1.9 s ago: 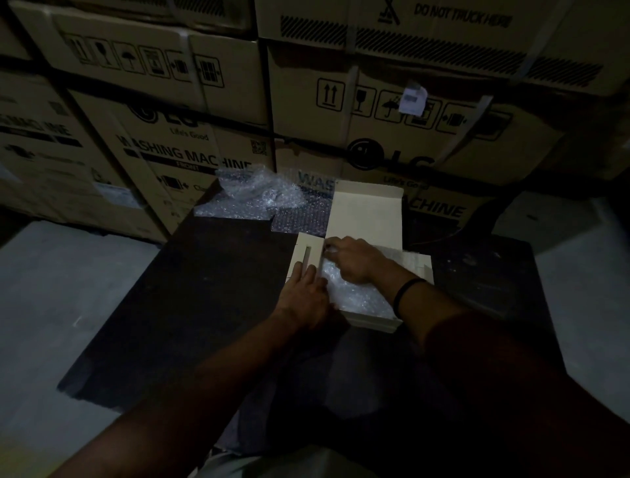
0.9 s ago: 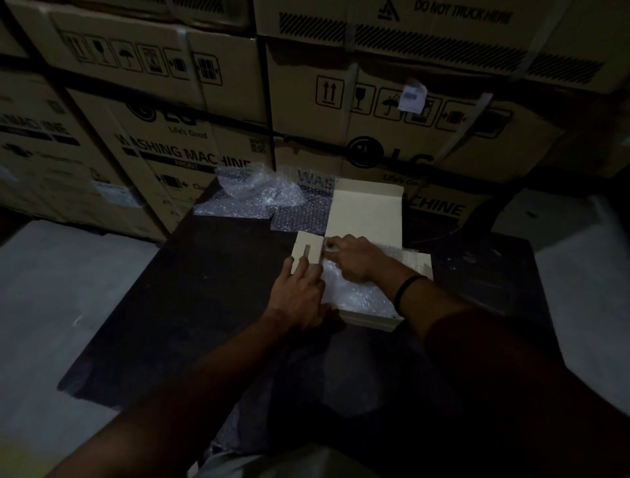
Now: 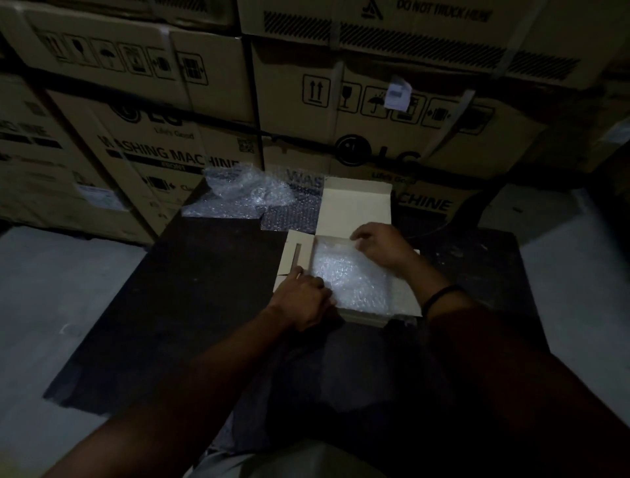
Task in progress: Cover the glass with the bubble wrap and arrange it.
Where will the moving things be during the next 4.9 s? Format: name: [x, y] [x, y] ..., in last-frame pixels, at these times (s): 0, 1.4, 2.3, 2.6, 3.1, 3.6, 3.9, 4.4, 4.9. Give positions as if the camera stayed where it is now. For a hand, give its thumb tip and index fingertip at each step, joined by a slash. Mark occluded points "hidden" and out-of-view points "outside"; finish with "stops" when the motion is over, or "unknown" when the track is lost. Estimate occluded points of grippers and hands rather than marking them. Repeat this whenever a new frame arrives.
left hand: [333, 300]/[325, 296] [376, 313]/[390, 302] [375, 310]/[390, 299] [379, 310]/[390, 294] [377, 308]/[388, 289] [385, 314]/[389, 284] [386, 312]/[389, 291] [390, 320]/[390, 304] [315, 303]/[312, 284]
right hand: [360, 245]/[353, 239] [387, 264]/[384, 258] [393, 264]/[387, 264] [397, 263]/[384, 258] [400, 266]/[385, 261] [403, 266]/[387, 265] [400, 273]/[385, 276] [398, 275]/[384, 280] [337, 261]/[328, 239]

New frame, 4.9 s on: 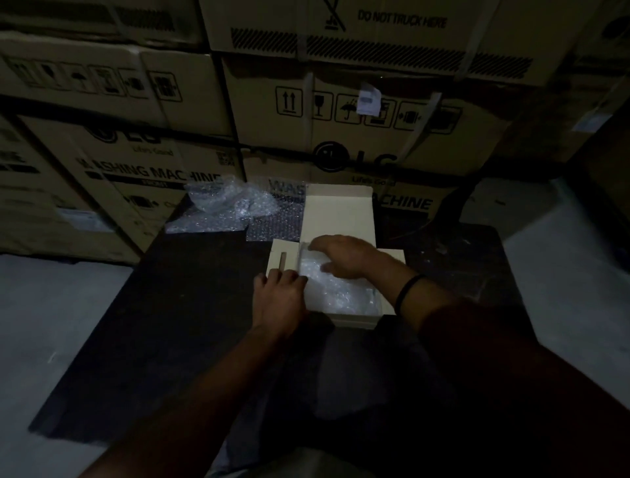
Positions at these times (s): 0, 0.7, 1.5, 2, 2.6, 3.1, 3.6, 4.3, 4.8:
left hand: [303, 310]/[299, 291] [299, 300]/[294, 297] [331, 317]/[303, 292] [338, 313]/[306, 292] [328, 312]/[302, 285] [310, 300]/[301, 291] [310, 296]/[296, 279] [300, 271]/[300, 255] [308, 267]/[296, 252]
right hand: [323, 267]/[312, 246] [316, 268]/[303, 256] [312, 263]/[296, 250] [312, 265]/[298, 253] [319, 265]/[296, 256] [316, 271]/[303, 251] [320, 289]/[313, 253] [355, 272]/[363, 245] [385, 288]/[397, 271]

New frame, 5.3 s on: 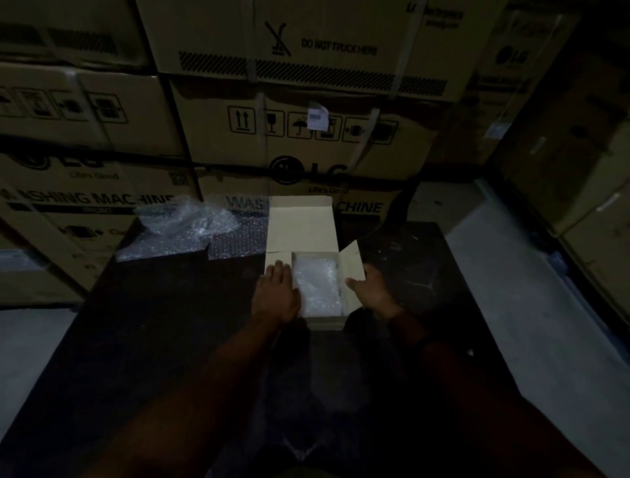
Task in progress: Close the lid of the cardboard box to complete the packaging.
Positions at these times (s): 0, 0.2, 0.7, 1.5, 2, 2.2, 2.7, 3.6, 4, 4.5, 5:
left hand: [296, 285]/[283, 262] [300, 272]/[287, 253] [311, 288]/[285, 259] [295, 296]/[284, 274] [293, 297]/[283, 275] [290, 294]/[283, 275] [285, 303]/[282, 286] [266, 255]/[256, 238] [273, 276]/[266, 260] [272, 314]/[265, 283] [296, 285]/[288, 262]
right hand: [347, 279]/[351, 269] [348, 278]/[353, 265] [349, 277]/[356, 262] [312, 294]/[321, 272] [309, 290]/[316, 267] [311, 292]/[317, 267] [329, 278]/[325, 264] [334, 211]/[333, 206] [332, 278]/[329, 259] [331, 311]/[327, 287] [315, 288]/[321, 262]

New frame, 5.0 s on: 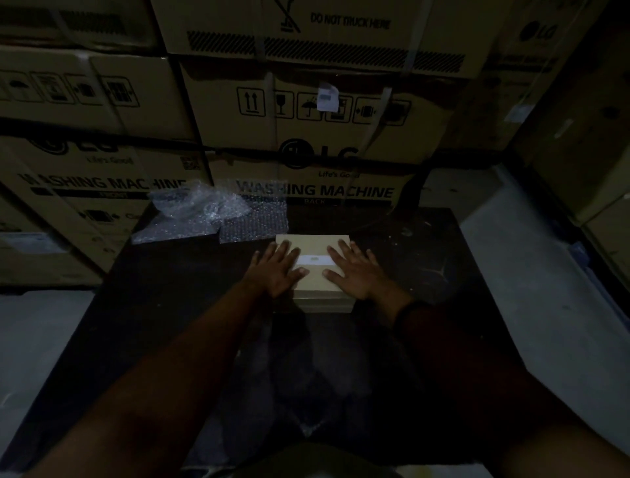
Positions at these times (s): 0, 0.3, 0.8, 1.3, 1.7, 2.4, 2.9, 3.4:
small tan cardboard box: [314, 268] [315, 268] [313, 269] [312, 269] [313, 270] [316, 260] [325, 226] [327, 214]
left hand: [305, 268]/[297, 246] [300, 254]/[293, 239] [293, 263]/[291, 244] [294, 287]/[290, 267] [298, 276]/[296, 253] [285, 296]/[290, 262] [302, 253]/[307, 229] [311, 242]/[308, 220]
right hand: [324, 271]/[330, 246] [323, 264]/[328, 241] [317, 277]/[319, 251] [324, 291]/[321, 268] [324, 268]/[324, 247] [346, 296]/[329, 267] [353, 257]/[337, 232] [331, 235]/[335, 211]

